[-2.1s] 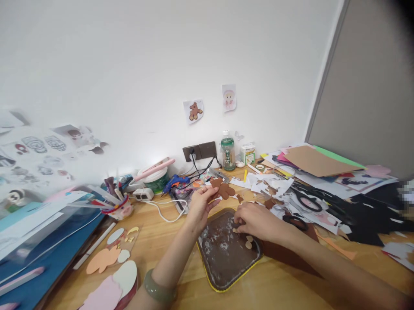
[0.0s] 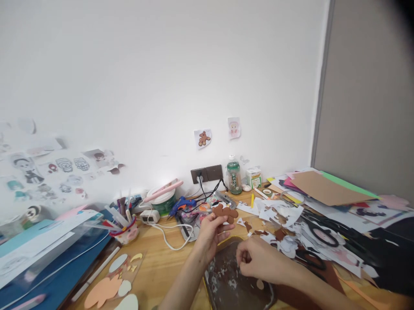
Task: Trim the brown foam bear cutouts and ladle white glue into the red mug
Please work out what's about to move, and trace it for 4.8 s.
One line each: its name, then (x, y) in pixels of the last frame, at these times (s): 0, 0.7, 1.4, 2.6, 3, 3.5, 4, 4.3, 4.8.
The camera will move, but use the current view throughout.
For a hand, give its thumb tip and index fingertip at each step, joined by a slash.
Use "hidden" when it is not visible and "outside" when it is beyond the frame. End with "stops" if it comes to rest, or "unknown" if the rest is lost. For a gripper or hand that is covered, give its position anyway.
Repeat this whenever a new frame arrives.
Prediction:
brown foam bear cutout: (226, 214) (227, 213) (229, 214) (230, 243) (242, 227) (243, 219) (234, 217) (236, 218) (239, 219)
left hand: (229, 217)/(224, 216) (230, 217)/(227, 215) (233, 217)/(231, 214) (236, 231)/(243, 235) (228, 214)/(237, 219) (237, 221)/(232, 216) (238, 217)/(238, 215) (238, 218)/(240, 213) (242, 221)/(245, 216)
right hand: (247, 266)/(241, 270) (244, 235)/(241, 236) (246, 215)/(246, 216) (240, 230)/(233, 223) (248, 219)/(248, 221) (249, 218)/(250, 220) (249, 213)/(245, 214) (250, 212)/(245, 206) (249, 215)/(242, 209)

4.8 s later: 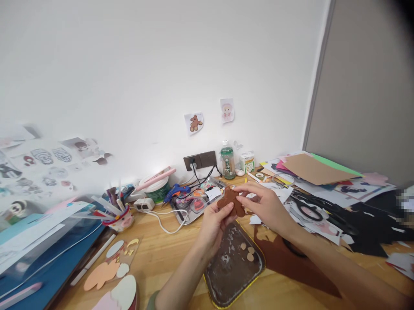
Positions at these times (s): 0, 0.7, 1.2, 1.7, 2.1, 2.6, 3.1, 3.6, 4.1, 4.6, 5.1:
left hand: (234, 203)/(237, 198) (231, 203)/(233, 201) (233, 207)/(234, 203) (229, 202)/(229, 197) (229, 202)/(228, 197) (230, 203)/(230, 197) (229, 205)/(230, 199) (228, 202)/(229, 198) (230, 202)/(232, 199) stops
right hand: (240, 197)/(234, 191) (240, 196)/(240, 199) (240, 196)/(240, 198) (237, 200)/(234, 207) (237, 201)/(233, 201) (238, 201)/(234, 202) (239, 202)/(235, 203) (238, 201)/(234, 192) (241, 200)/(239, 197) (242, 200)/(234, 197) (237, 206)/(233, 196)

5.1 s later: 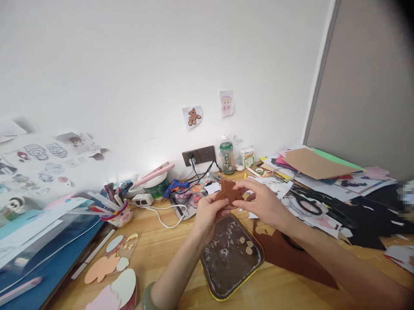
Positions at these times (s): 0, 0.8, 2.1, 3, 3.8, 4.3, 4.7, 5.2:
brown foam bear cutout: (228, 192) (229, 192) (230, 196) (223, 188) (220, 187) stops
darker brown foam bear cutout: (232, 195) (236, 192) (252, 177) (255, 174) hidden hidden (239, 238) (238, 239)
left hand: (231, 199)/(231, 197) (231, 199)/(232, 195) (231, 198)/(231, 197) (219, 191)/(220, 194) (217, 191)/(216, 192) (216, 190)/(215, 189) stops
right hand: (236, 201)/(233, 191) (237, 199)/(230, 188) (257, 168)/(257, 164) (261, 166)/(259, 162) unknown

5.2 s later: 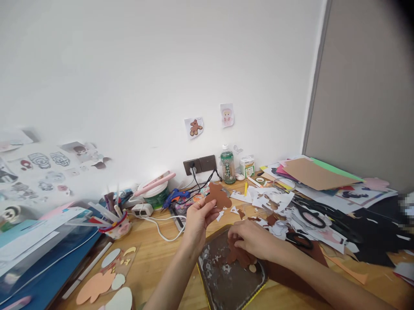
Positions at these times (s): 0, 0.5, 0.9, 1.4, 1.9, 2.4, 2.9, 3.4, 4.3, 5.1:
brown foam bear cutout: (219, 196) (219, 196) (225, 206) (235, 206) (235, 210) (234, 208) (233, 207) (233, 198) (223, 178) (224, 178)
darker brown foam bear cutout: (241, 254) (241, 253) (244, 222) (247, 213) (247, 218) (268, 207) (263, 226) (261, 218) (247, 187) (246, 192)
left hand: (218, 201)/(216, 199) (217, 201)/(215, 200) (224, 207)/(224, 205) (232, 224)/(237, 205) (227, 205)/(243, 207) (226, 205)/(235, 202) (225, 204)/(232, 203) (226, 203)/(226, 205) (221, 184)/(219, 178) (226, 184)/(225, 175)
right hand: (239, 242)/(232, 244) (238, 241)/(233, 241) (241, 209)/(240, 208) (245, 199)/(245, 199) (244, 201)/(241, 202) (254, 189)/(251, 190) (242, 201)/(245, 207) (243, 193)/(245, 197) (232, 173)/(230, 175) (229, 174)/(229, 178)

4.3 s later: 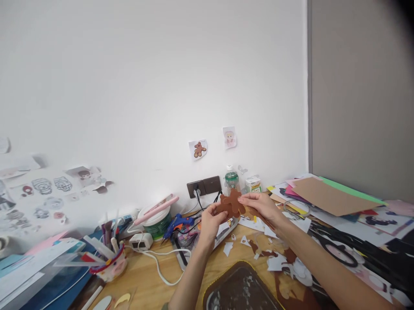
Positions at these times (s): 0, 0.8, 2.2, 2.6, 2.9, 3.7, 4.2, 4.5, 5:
brown foam bear cutout: (231, 204) (232, 205) (233, 205) (233, 205) (233, 206) (244, 216) (243, 215) (239, 211) (238, 209)
darker brown foam bear cutout: (259, 215) (259, 222) (258, 225) (257, 225) (256, 226) (255, 220) (253, 219) (244, 214) (242, 211)
left hand: (229, 211)/(226, 204) (236, 213)/(234, 201) (238, 214)/(235, 201) (236, 214)/(234, 201) (236, 217)/(235, 202) (246, 216)/(248, 216) (242, 214)/(244, 211) (235, 212)/(236, 208) (231, 209)/(234, 207)
right hand: (240, 199)/(239, 201) (238, 201)/(238, 204) (240, 201)/(239, 205) (239, 201)/(239, 205) (239, 202)/(239, 206) (249, 192)/(247, 189) (248, 191)/(246, 193) (242, 204)/(242, 206) (244, 207)/(244, 207)

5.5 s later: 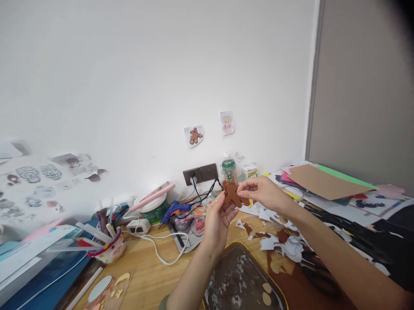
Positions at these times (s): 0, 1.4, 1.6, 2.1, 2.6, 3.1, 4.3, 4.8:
left hand: (225, 194)/(230, 191) (229, 197)/(232, 193) (233, 199)/(233, 192) stops
right hand: (240, 192)/(239, 195) (241, 191)/(239, 195) (240, 191)/(239, 195) (240, 190)/(240, 193) (240, 191)/(240, 193) (240, 189)/(241, 190) (241, 188)/(237, 185) (240, 189)/(240, 190)

